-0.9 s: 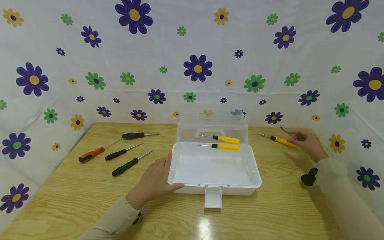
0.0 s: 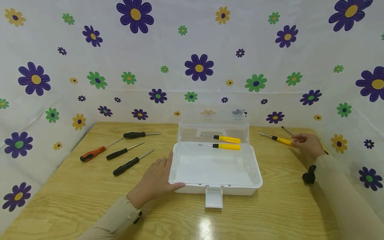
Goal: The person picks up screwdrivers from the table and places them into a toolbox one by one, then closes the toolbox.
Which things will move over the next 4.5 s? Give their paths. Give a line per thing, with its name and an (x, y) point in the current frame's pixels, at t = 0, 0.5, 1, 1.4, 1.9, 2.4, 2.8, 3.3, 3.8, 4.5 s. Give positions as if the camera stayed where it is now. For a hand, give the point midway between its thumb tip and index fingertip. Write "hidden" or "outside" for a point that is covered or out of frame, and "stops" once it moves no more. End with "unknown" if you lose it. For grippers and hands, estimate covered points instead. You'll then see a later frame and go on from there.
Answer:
yellow-handled screwdriver: (279, 139) (279, 139) (278, 138) (278, 138) (278, 138) (278, 139) (277, 139) (278, 137) (281, 134) (280, 126)
right hand: (278, 139) (277, 139) (276, 140) (276, 141) (276, 142) (275, 143) (275, 142) (276, 141) (279, 136) (280, 129)

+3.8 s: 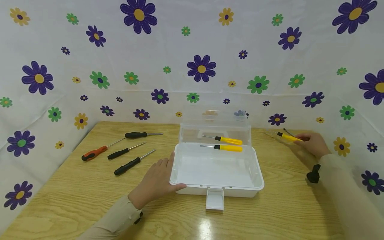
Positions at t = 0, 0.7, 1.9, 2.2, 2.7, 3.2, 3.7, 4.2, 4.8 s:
yellow-handled screwdriver: (284, 136) (284, 128) (267, 124) (255, 126) (239, 130) (228, 136) (225, 140) stops
right hand: (281, 138) (282, 131) (267, 127) (255, 128) (241, 132) (231, 136) (228, 140) stops

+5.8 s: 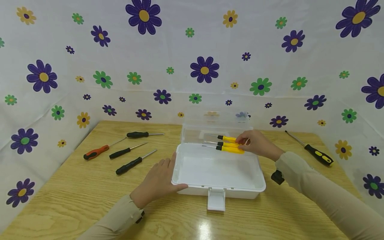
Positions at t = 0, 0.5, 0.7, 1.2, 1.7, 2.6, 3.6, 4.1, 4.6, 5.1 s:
right hand: (228, 144) (229, 143) (229, 143) (231, 140) (238, 136) (276, 126) (299, 133) (304, 137) (306, 140) (306, 145)

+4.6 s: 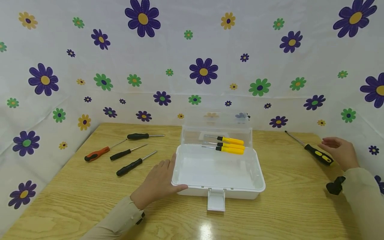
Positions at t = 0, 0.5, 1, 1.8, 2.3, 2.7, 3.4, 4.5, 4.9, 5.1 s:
right hand: (306, 140) (306, 145) (305, 147) (303, 152) (304, 154) (304, 153) (305, 153) (301, 153) stops

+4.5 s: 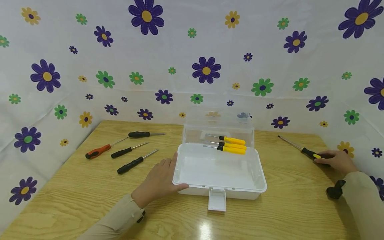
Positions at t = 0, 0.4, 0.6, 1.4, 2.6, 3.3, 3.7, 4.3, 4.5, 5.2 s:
large black and yellow screwdriver: (305, 151) (305, 151) (305, 151) (305, 148) (302, 137) (296, 129) (289, 124) (276, 119) (271, 119) (255, 118)
right hand: (303, 154) (302, 155) (301, 155) (300, 151) (299, 140) (293, 132) (287, 128) (274, 122) (270, 121) (255, 120)

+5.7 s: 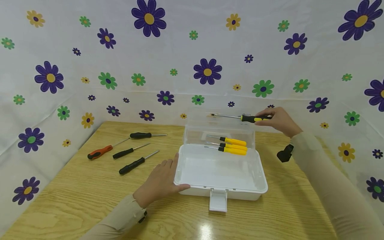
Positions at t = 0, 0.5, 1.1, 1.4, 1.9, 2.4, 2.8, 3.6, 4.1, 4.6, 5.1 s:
large black and yellow screwdriver: (245, 118) (236, 118) (229, 120) (226, 121) (224, 124) stops
right hand: (245, 120) (237, 120) (230, 121) (227, 122) (225, 124) (225, 125) (225, 125) (231, 124) (233, 123) (238, 121) (244, 124)

